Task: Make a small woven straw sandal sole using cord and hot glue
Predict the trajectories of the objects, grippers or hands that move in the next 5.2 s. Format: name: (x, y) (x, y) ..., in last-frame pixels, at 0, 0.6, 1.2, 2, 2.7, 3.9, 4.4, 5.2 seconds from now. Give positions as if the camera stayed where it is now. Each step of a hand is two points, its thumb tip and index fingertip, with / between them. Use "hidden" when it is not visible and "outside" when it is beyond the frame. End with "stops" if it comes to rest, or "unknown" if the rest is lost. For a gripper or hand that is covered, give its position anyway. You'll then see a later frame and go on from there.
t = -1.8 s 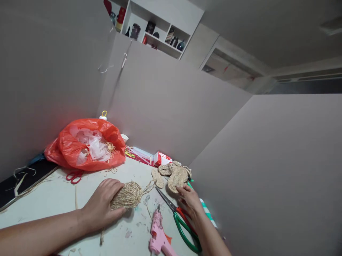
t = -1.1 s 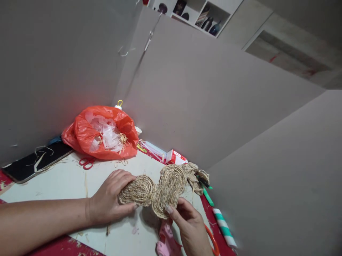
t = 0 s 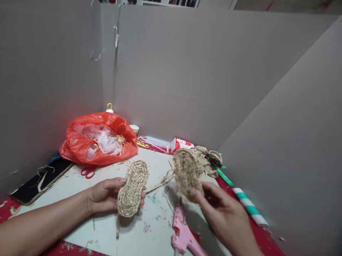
woven straw sole: (133, 188) (121, 164) (121, 167) (130, 198) (137, 198) (123, 210) (127, 203) (127, 203)
straw sandal with red-trimmed strap: (187, 174) (210, 187) stops
left hand: (125, 182)/(142, 187) (117, 161)/(128, 162) (118, 162)/(130, 167) (127, 189)/(148, 204) (139, 206)/(147, 200) (129, 185)/(136, 182) (127, 185)/(132, 174) (136, 209)/(140, 210)
right hand: (191, 190)/(190, 187) (177, 186)/(174, 178) (189, 164)/(187, 168) (155, 159)/(140, 166) (155, 164)/(143, 168) (159, 206)/(138, 202) (152, 206)/(134, 206) (157, 210)/(131, 204)

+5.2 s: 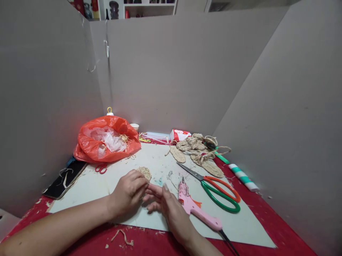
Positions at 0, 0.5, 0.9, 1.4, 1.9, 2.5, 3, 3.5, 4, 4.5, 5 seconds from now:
straw sandal with red-trimmed strap: (209, 166) (209, 166) (209, 166) (209, 166) (209, 166) (209, 166) (209, 166) (209, 166) (209, 166) (209, 166) (202, 157)
braided straw cord: (222, 149) (222, 149) (222, 149) (222, 149) (222, 149) (222, 149) (222, 149) (200, 149) (142, 167) (145, 165) (148, 169)
left hand: (147, 187)/(150, 189) (130, 163)/(132, 168) (153, 197)/(153, 195) (151, 199)/(158, 200) (149, 199)/(149, 200) (132, 163)/(133, 158) (138, 167)/(138, 161) (138, 168)/(139, 163) (141, 163)/(143, 165) (128, 157)/(135, 162) (132, 159)/(137, 166)
right hand: (163, 184)/(143, 185) (164, 213)/(144, 185) (156, 193)/(149, 179) (156, 192)/(153, 177) (148, 203)/(148, 179) (209, 180)/(211, 188) (187, 150)/(187, 145) (193, 142)/(192, 138) (155, 164)/(148, 163) (207, 155)/(207, 150) (204, 151)/(204, 147)

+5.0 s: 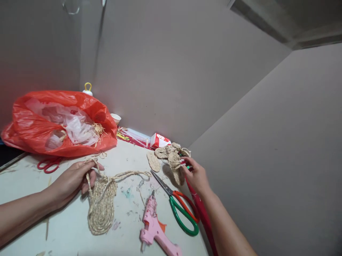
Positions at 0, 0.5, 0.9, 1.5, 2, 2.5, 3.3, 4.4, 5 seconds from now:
woven straw sole: (102, 206) (102, 206) (102, 206) (102, 206) (102, 206) (102, 206) (101, 209) (98, 188) (104, 186)
straw sandal with red-trimmed strap: (176, 169) (156, 173) (155, 167) hidden hidden (140, 166) stops
braided straw cord: (115, 177) (111, 179) (102, 180) (113, 158) (115, 152) (107, 177) (111, 179) (119, 179) (121, 179)
left hand: (97, 161)/(102, 170) (100, 166)/(101, 172) (98, 161)/(97, 166) (106, 176)/(105, 172) (109, 174)/(107, 178) (110, 179)/(109, 178) (102, 192)/(99, 187) (110, 177)/(107, 175) (109, 183)/(112, 179)
right hand: (180, 164)/(180, 158) (167, 174)/(161, 167) (162, 162)/(157, 152) (129, 159)/(125, 164) (131, 170)/(132, 148) (115, 179)/(107, 184) (122, 176)/(119, 183) (131, 184)/(125, 186) (131, 180)/(136, 191)

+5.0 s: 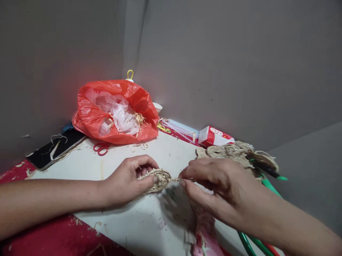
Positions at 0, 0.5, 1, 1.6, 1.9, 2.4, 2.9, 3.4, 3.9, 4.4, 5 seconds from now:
woven straw sole: (152, 182) (154, 186) (146, 195) (149, 194) (149, 197) (145, 197) (144, 183) (148, 186) (152, 188) (152, 194) (151, 202)
braided straw cord: (175, 180) (168, 173) (169, 176) (170, 179) (168, 181) (167, 181) (164, 177) (165, 173) (167, 173) (169, 175) (169, 181)
left hand: (155, 178)/(159, 174) (161, 188)/(162, 181) (163, 184)/(161, 183) (156, 183)/(162, 173) (155, 185)/(162, 181) (152, 181)/(158, 183) (152, 160)/(151, 158) (154, 157)/(149, 154) (154, 159)/(147, 157) (154, 162)/(148, 159) (156, 169)/(149, 165)
right hand: (188, 183)/(196, 200) (184, 173)/(184, 185) (181, 175)/(178, 185) (181, 182)/(175, 187) (180, 184)/(173, 188) (176, 188)/(169, 188) (171, 184)/(176, 208) (174, 178)/(174, 196) (178, 183)/(168, 187) (178, 184)/(174, 201) (177, 189)/(176, 209)

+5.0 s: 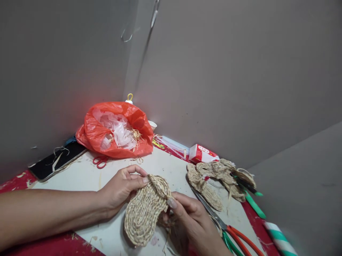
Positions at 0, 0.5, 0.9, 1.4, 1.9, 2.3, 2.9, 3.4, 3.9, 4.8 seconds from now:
woven straw sole: (146, 210) (141, 199) (141, 209) (148, 192) (147, 206) (149, 210) (144, 205) (142, 196) (144, 198) (154, 222)
braided straw cord: (162, 192) (165, 197) (148, 196) (175, 178) (168, 183) (165, 190) (176, 179) (167, 191) (164, 195) (170, 200)
left hand: (152, 180)/(145, 177) (150, 181)/(145, 177) (152, 193)/(152, 192) (154, 181)/(150, 179) (155, 190)/(149, 188) (157, 196)/(151, 194) (155, 191)/(150, 186) (152, 185)/(146, 181) (151, 189)/(147, 185) (161, 207)/(155, 202)
right hand: (169, 199)/(168, 219) (168, 198)/(170, 176) (158, 212)/(154, 191) (178, 192)/(169, 195) (175, 198)/(166, 198) (163, 203)/(166, 211) (177, 191)/(169, 189) (177, 202)/(168, 192) (171, 205)/(166, 214) (161, 206)/(163, 204)

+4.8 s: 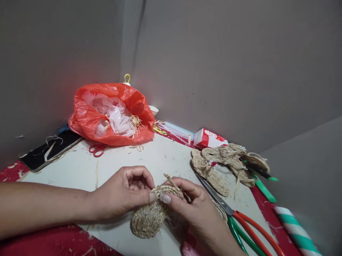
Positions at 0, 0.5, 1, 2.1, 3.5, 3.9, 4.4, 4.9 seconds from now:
woven straw sole: (151, 213) (154, 214) (146, 188) (142, 186) (138, 190) (138, 188) (138, 188) (135, 193)
braided straw cord: (170, 188) (171, 189) (158, 186) (160, 178) (158, 182) (166, 172) (160, 179) (158, 180)
left hand: (159, 197)/(152, 192) (160, 199)/(156, 195) (148, 179)/(147, 181) (146, 169)/(150, 160) (145, 172)/(149, 153) (146, 169)/(148, 151) (145, 167)/(150, 157) (150, 166)/(147, 161)
right hand: (159, 196)/(163, 193) (158, 199)/(163, 193) (169, 196)/(178, 227) (167, 189)/(162, 199) (167, 188)/(166, 213) (173, 180)/(168, 201) (166, 184)/(162, 205) (161, 189)/(157, 207)

